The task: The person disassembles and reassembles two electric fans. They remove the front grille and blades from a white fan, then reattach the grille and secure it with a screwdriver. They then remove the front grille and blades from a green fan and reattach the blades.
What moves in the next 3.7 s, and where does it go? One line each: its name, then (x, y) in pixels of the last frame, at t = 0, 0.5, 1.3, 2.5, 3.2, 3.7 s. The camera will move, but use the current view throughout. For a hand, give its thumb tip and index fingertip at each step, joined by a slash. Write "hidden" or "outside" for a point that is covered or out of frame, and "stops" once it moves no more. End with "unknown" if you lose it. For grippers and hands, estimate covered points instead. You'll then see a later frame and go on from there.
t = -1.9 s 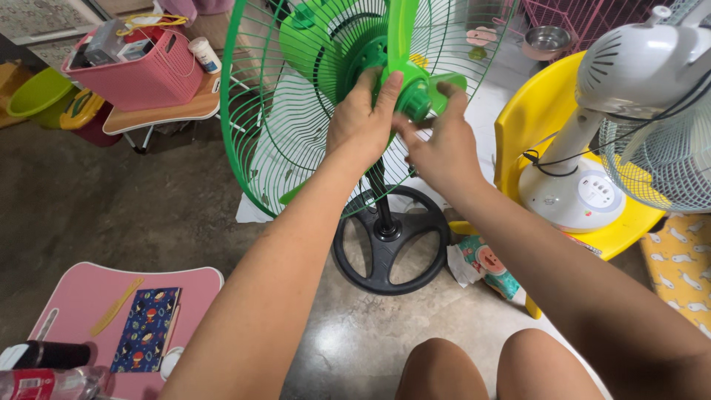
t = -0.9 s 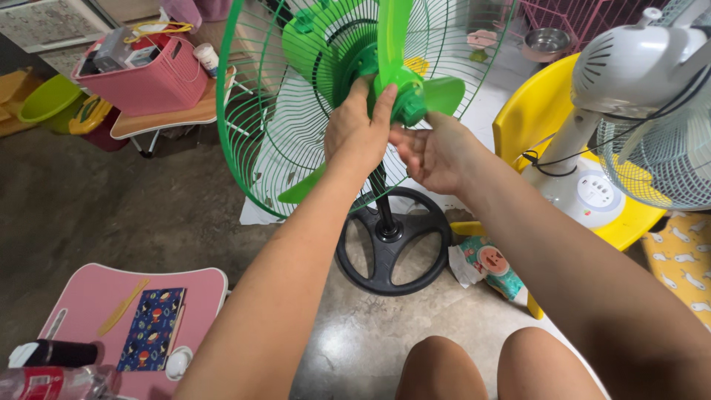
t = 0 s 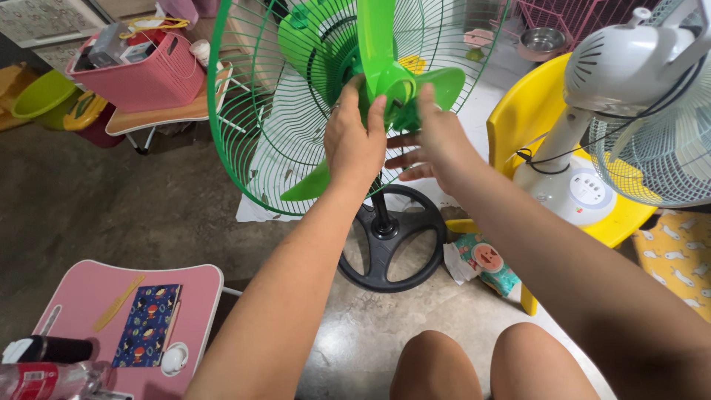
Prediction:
green three-blade fan propeller: (391, 84) (387, 85) (383, 89) outside outside outside
dark green blade cap: (407, 116) (422, 140) hidden hidden hidden hidden
left hand: (383, 98)/(363, 75) (381, 102)/(363, 71) (356, 97)/(377, 45) outside outside outside
right hand: (421, 98)/(402, 123) (410, 114)/(418, 117) (355, 119)/(404, 59) outside outside outside

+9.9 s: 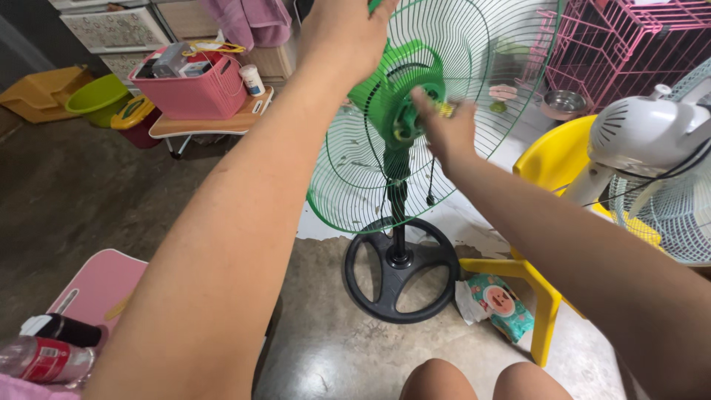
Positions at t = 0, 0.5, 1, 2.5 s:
green wire rear fan grille: (444, 80) (450, 80) (447, 79) (559, 179)
dark green grille lock nut: (413, 114) (411, 119) (420, 107) (567, 177)
left hand: outside (393, 0)/(374, 2) outside/(366, 1) (422, 125)/(425, 87)
right hand: (414, 103)/(435, 103) (416, 133)/(424, 107) (411, 109)/(441, 98) (554, 209)/(593, 145)

